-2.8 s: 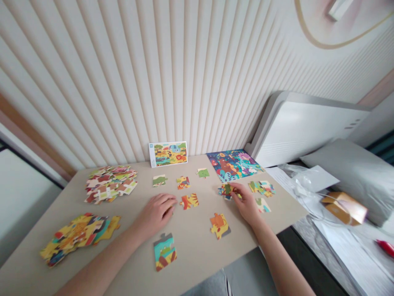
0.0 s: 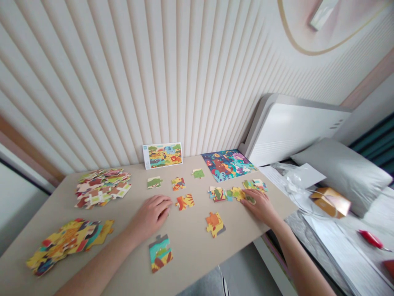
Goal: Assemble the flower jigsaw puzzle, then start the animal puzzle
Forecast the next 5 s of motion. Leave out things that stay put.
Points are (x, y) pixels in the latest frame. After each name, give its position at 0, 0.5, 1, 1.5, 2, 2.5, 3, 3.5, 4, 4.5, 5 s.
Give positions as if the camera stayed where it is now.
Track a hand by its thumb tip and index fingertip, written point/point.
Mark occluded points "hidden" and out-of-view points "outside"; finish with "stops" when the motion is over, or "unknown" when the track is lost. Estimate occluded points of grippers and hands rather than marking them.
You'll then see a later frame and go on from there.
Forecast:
left hand: (167, 209)/(175, 205) (167, 209)/(175, 205) (169, 210)/(175, 206) (148, 196)/(155, 191) (150, 198)/(155, 189) stops
right hand: (244, 200)/(242, 192) (240, 194)/(238, 185) (189, 185)/(185, 185) (186, 190)/(181, 188) (186, 191)/(180, 188) (186, 190)/(181, 185) (187, 189)/(183, 185) (184, 189)/(178, 188) (168, 208)/(162, 207) (226, 205)/(221, 202) (224, 215)/(220, 212)

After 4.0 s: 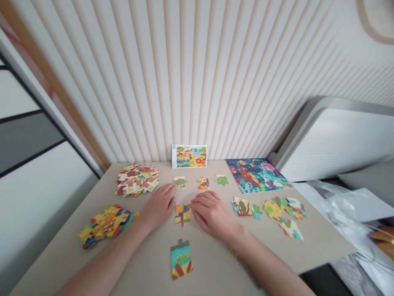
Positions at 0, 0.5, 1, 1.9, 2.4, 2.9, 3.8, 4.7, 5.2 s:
yellow puzzle piece with red lion pattern: (203, 183) (203, 183) (203, 183) (203, 183) (203, 183) (203, 183) (212, 194) (207, 186) (207, 186)
left hand: (174, 198)/(178, 187) (175, 198)/(179, 188) (174, 197)/(178, 187) (189, 218)/(185, 210) (192, 221)/(197, 210) (191, 221)/(198, 209) (193, 222)/(201, 217) (193, 224)/(202, 219) (192, 223)/(201, 216)
right hand: (193, 214)/(187, 210) (255, 223)/(247, 218) (252, 235)/(246, 230) (252, 235)/(246, 230) (238, 231)/(231, 227) (207, 220)/(195, 213) (218, 201)/(213, 190) (212, 194)/(209, 187) (214, 194)/(208, 191)

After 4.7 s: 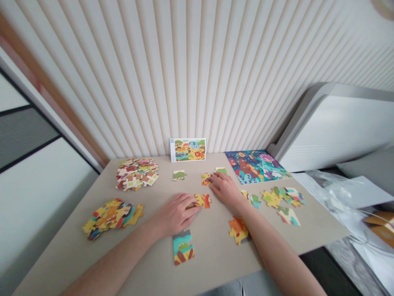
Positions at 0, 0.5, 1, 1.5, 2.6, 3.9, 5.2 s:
green, brown and blue puzzle piece: (246, 195) (246, 195) (246, 195) (245, 198) (261, 199) stops
green and cream puzzle piece: hidden hidden hidden hidden (298, 195) (313, 196) (296, 190)
right hand: (212, 186)/(209, 180) (214, 186)/(208, 183) (215, 188)/(208, 182) (244, 206)/(241, 194) (297, 199)/(302, 191) (313, 200)/(322, 195) (291, 204)/(296, 200)

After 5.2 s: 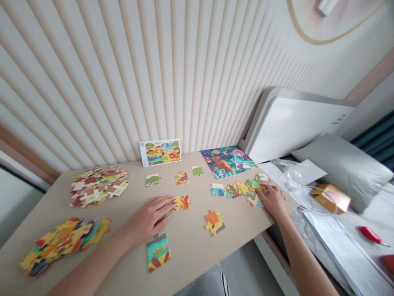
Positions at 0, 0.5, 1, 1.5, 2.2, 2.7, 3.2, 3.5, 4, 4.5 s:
blue and yellow puzzle piece with grey edge: hidden hidden (264, 190) (269, 185) (184, 186) (183, 187) (183, 190) (182, 188) (181, 187) (180, 184)
right hand: (257, 190)/(262, 186) (257, 190)/(260, 187) (257, 191)/(262, 183) (275, 186)/(281, 181) (184, 182)/(181, 180) (189, 194)/(185, 188) (191, 196)/(185, 191) (190, 193)/(184, 190) (190, 192)/(184, 189) (189, 190)/(184, 187)

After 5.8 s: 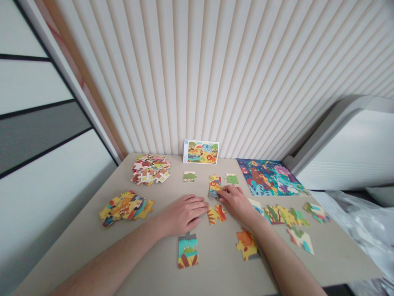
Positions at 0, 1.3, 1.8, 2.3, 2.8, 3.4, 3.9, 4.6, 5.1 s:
yellow and orange striped puzzle piece: (217, 215) (218, 214) (213, 193) (205, 197) (202, 193) (203, 193) (202, 192) (198, 189) (196, 188)
yellow puzzle piece with red lion pattern: (215, 179) (215, 179) (215, 179) (215, 179) (215, 179) (215, 179) (215, 179) (218, 189) (216, 190)
blue and yellow puzzle piece with grey edge: (215, 190) (221, 193) (221, 193) (221, 193) (224, 194) (225, 193) (228, 193) (228, 197) (228, 197)
left hand: (200, 219)/(212, 212) (183, 198)/(194, 194) (196, 207)/(209, 197) (197, 205)/(206, 197) (196, 201)/(203, 195) (196, 201)/(202, 196) (196, 201)/(201, 197) (193, 197)/(198, 192) (194, 197)/(194, 196)
right hand: (221, 199)/(216, 193) (219, 212)/(222, 210) (219, 200)/(220, 194) (227, 195)/(224, 185) (226, 202)/(223, 188) (228, 199)/(224, 188) (230, 200)/(225, 191) (222, 198)/(217, 192) (219, 197)/(216, 186)

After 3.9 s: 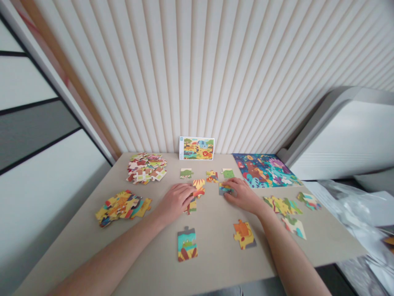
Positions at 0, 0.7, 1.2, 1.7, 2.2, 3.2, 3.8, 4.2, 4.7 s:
yellow and orange striped puzzle piece: (198, 187) (195, 185) (192, 185) (195, 186) (195, 187) (199, 189) (201, 183) stops
yellow puzzle piece with red lion pattern: (212, 176) (214, 184) (213, 185) (207, 191) (207, 190) (214, 183) stops
blue and yellow puzzle piece with grey edge: (225, 187) (225, 191) (225, 191) hidden hidden hidden (227, 189) (231, 187) (233, 190)
left hand: (194, 197)/(198, 193) (190, 193)/(195, 188) (191, 193)/(192, 192) (196, 197)/(199, 195) (195, 197)/(198, 193) (194, 199)/(203, 196) (198, 201)/(203, 189) (199, 203)/(205, 191) (196, 201)/(203, 192)
right hand: (227, 194)/(222, 186) (218, 193)/(214, 187) (216, 192)/(213, 181) (212, 198)/(208, 187) (212, 198)/(208, 188) (219, 188)/(213, 183) (221, 190)/(215, 184) (228, 190)/(225, 181) (273, 185)/(268, 181)

